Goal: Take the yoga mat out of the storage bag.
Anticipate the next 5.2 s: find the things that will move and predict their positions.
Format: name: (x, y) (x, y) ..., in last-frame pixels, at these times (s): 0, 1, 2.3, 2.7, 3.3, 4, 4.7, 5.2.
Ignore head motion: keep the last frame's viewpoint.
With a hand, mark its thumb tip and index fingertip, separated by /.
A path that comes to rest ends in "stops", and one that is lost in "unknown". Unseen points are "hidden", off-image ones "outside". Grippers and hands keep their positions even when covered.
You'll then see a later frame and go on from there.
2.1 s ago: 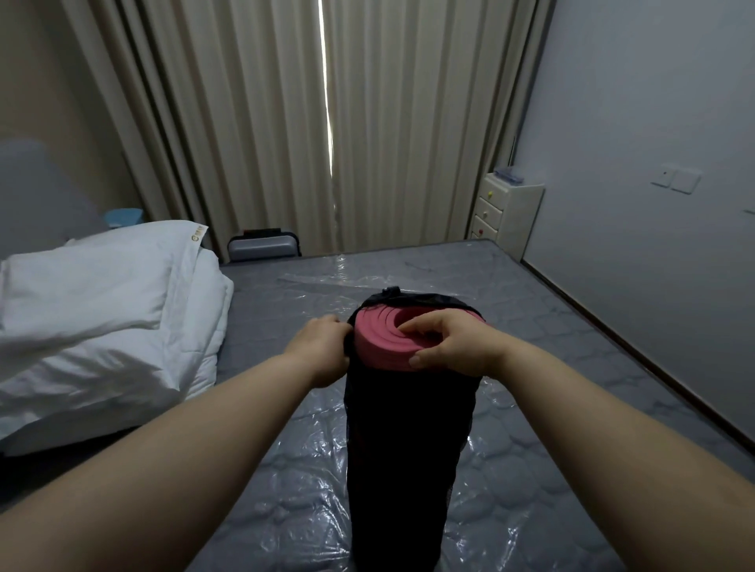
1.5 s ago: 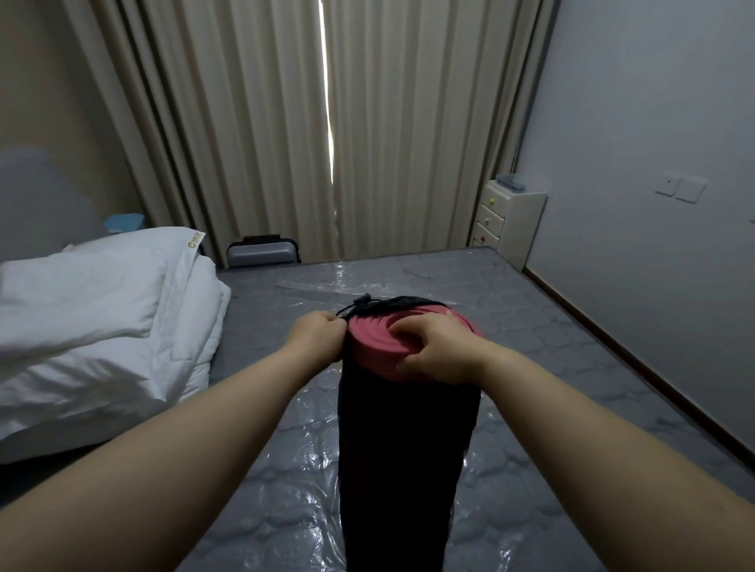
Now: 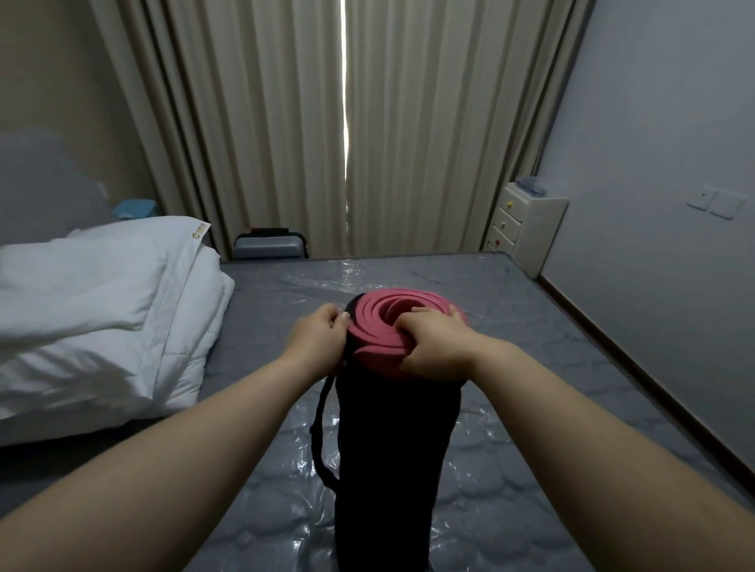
pink rolled yoga mat: (387, 333) (433, 346) (412, 347) (389, 337) (448, 368) (451, 373) (504, 356) (528, 369)
black storage bag: (392, 466) (417, 480) (419, 485) (400, 485) (427, 497) (441, 512) (479, 508) (503, 497)
left hand: (346, 312)/(347, 330) (389, 348)/(392, 354) (358, 362)/(363, 360) (350, 373)/(349, 367) (393, 361)/(388, 355) (411, 434)/(404, 414) (454, 382)/(453, 358) (461, 412)/(460, 406)
right hand: (393, 357)/(391, 333) (442, 366)/(432, 333) (422, 368)/(426, 334) (363, 361)/(394, 316) (465, 392)/(445, 347) (462, 374)/(449, 324) (479, 369)/(512, 334) (524, 345)/(532, 311)

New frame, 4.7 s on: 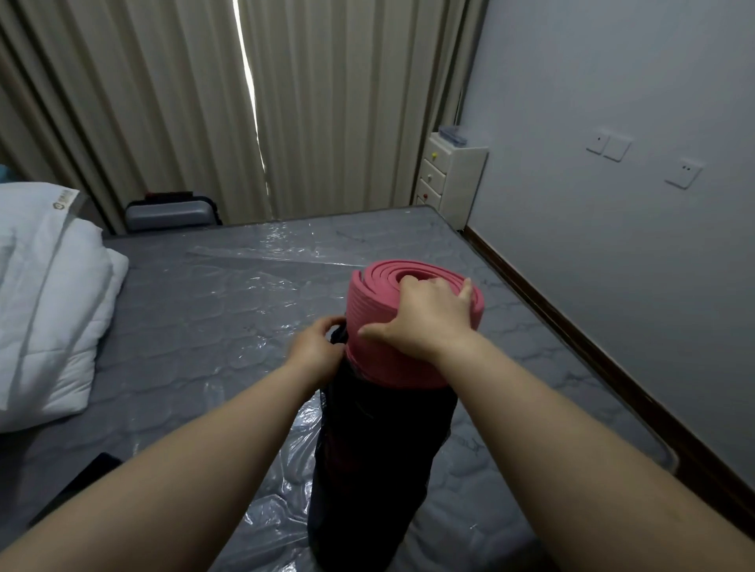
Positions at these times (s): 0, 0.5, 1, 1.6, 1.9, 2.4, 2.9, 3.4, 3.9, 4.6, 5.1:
pink rolled yoga mat: (389, 313) (420, 323) (341, 297) (281, 315) (279, 350) (274, 346) (305, 364) (282, 378) (265, 389) (214, 415) (221, 427)
black storage bag: (375, 466) (402, 449) (362, 426) (334, 413) (334, 439) (327, 440) (350, 476) (338, 495) (335, 504) (276, 552) outside
left hand: (348, 345)/(348, 319) (359, 373)/(361, 367) (307, 352)/(315, 321) (272, 359)/(268, 341) (290, 389)/(290, 372) (273, 418)/(277, 417) (301, 464)/(310, 458) (288, 486)/(296, 480) (303, 493)/(288, 477) (217, 533)/(222, 529) (221, 571)/(230, 561)
right hand: (361, 330)/(400, 288) (413, 298)/(424, 262) (334, 278)/(387, 237) (325, 360)/(333, 353) (341, 392)/(331, 389) (342, 386)/(338, 388) (383, 434)/(375, 436) (339, 456)/(336, 466) (346, 447)/(337, 446) (292, 477)/(283, 476) (299, 497)/(297, 498)

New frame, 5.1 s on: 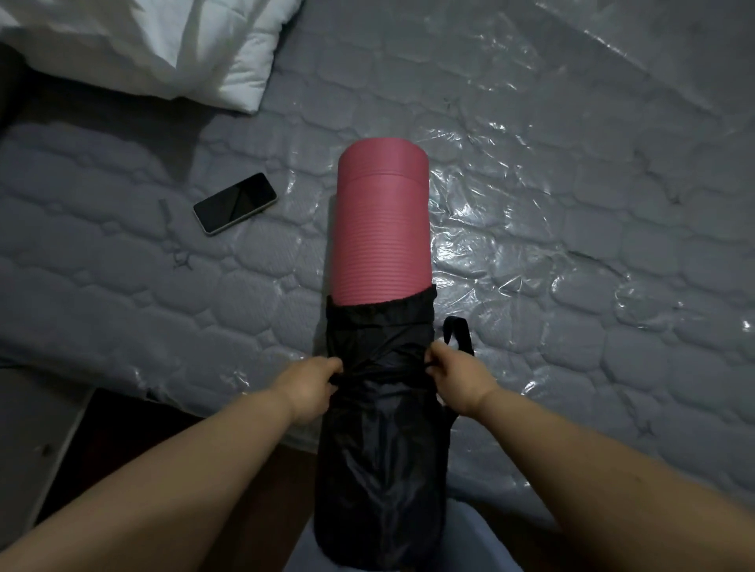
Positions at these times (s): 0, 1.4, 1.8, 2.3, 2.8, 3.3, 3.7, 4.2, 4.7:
pink rolled yoga mat: (382, 230) (443, 204) (462, 191) (456, 227) (476, 228) (442, 219) (427, 218) (413, 240) (410, 242)
black storage bag: (382, 425) (385, 381) (416, 375) (409, 416) (406, 422) (381, 403) (370, 396) (355, 418) (386, 444)
left hand: (332, 379)/(342, 371) (370, 349)/(370, 340) (399, 330)/(399, 326) (377, 395)/(382, 392) (352, 388)/(366, 379) (368, 365)/(372, 335) (343, 347)/(346, 352) (341, 374)/(341, 355) (343, 395)/(343, 401)
right hand: (433, 365)/(428, 362) (434, 360)/(436, 349) (468, 338)/(467, 328) (449, 401)/(448, 385) (418, 397)/(421, 381) (435, 384)/(427, 353) (419, 363)/(418, 367) (402, 412)/(406, 410) (407, 385)/(410, 382)

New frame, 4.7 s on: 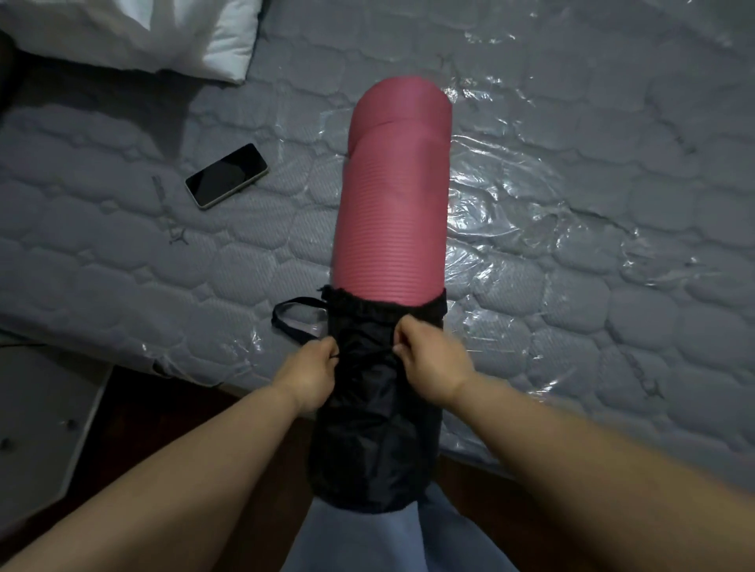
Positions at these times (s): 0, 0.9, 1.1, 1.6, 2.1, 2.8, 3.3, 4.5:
pink rolled yoga mat: (395, 198) (360, 189) (352, 180) (370, 186) (376, 189) (341, 184) (333, 178) (322, 213)
black storage bag: (375, 401) (359, 381) (356, 377) (384, 380) (373, 395) (356, 380) (366, 379) (364, 408)
left hand: (334, 356)/(334, 362) (347, 356)/(340, 335) (348, 339)/(343, 315) (344, 355)/(351, 345) (332, 395)/(335, 383) (340, 367)/(336, 353) (339, 346)/(347, 329) (332, 404)/(332, 385)
right hand: (395, 342)/(397, 340) (408, 328)/(395, 316) (399, 320)/(391, 314) (403, 356)/(408, 351) (385, 380)/(396, 378) (397, 344)/(384, 321) (398, 339)/(392, 331) (406, 387)/(393, 332)

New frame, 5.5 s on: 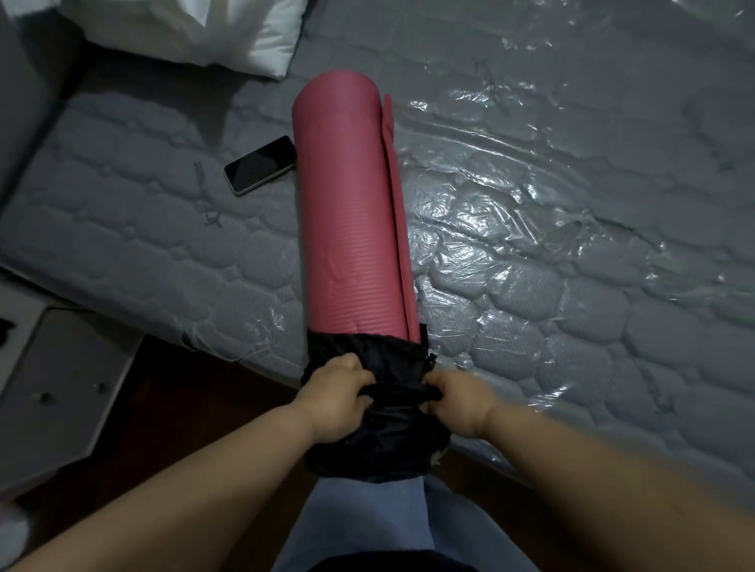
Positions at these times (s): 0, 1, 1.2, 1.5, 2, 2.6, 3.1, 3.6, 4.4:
pink rolled yoga mat: (354, 215) (310, 244) (243, 230) (225, 206) (263, 203) (331, 224) (307, 222) (314, 234) (320, 252)
black storage bag: (383, 407) (274, 416) (188, 363) (152, 330) (166, 337) (176, 280) (156, 300) (171, 304) (165, 314)
left hand: (371, 390)/(378, 378) (238, 360)/(252, 343) (150, 334)/(164, 321) (117, 325)/(140, 309) (134, 288)/(140, 301) (147, 246)/(158, 255) (192, 250)/(172, 258) (137, 285)/(137, 256) (122, 263)/(121, 269)
right hand: (422, 402)/(416, 390) (307, 395)/(310, 385) (201, 384)/(218, 357) (194, 298)/(189, 274) (222, 321)/(206, 254) (255, 287)/(272, 220) (218, 295)/(211, 229) (223, 298)/(232, 232) (221, 302)/(253, 248)

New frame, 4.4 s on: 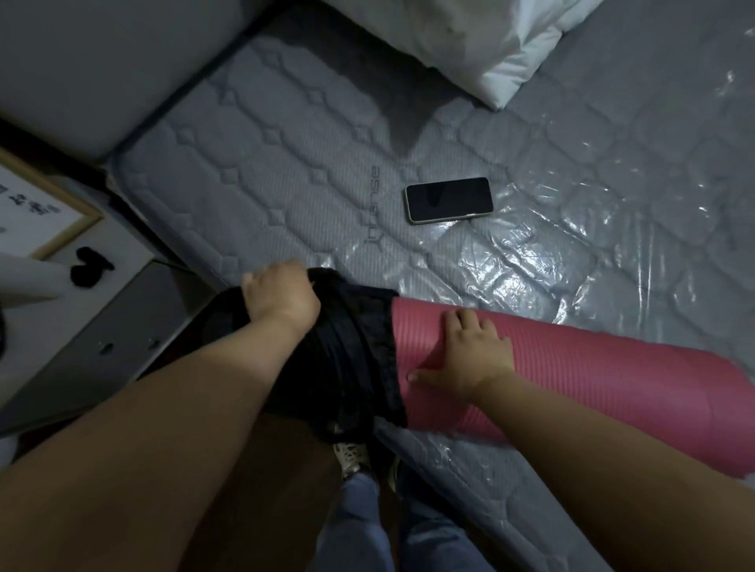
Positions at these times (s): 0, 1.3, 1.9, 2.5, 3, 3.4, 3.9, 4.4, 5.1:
pink rolled yoga mat: (572, 380) (525, 347) (514, 371) (446, 353) (413, 342) (417, 325) (136, 496) stops
black storage bag: (328, 354) (305, 303) (313, 326) (259, 335) (273, 327) (223, 353) outside outside outside
left hand: (301, 278)/(295, 283) (280, 303)/(272, 274) (320, 272)/(309, 291) (288, 331)/(241, 270) (283, 319)/(256, 252) (212, 320)/(213, 286) outside outside outside
right hand: (408, 373)/(447, 313) (392, 347)/(429, 274) (366, 366)/(407, 302) (308, 351)/(315, 268) (306, 341)/(311, 272) (312, 328)/(319, 262) outside outside outside

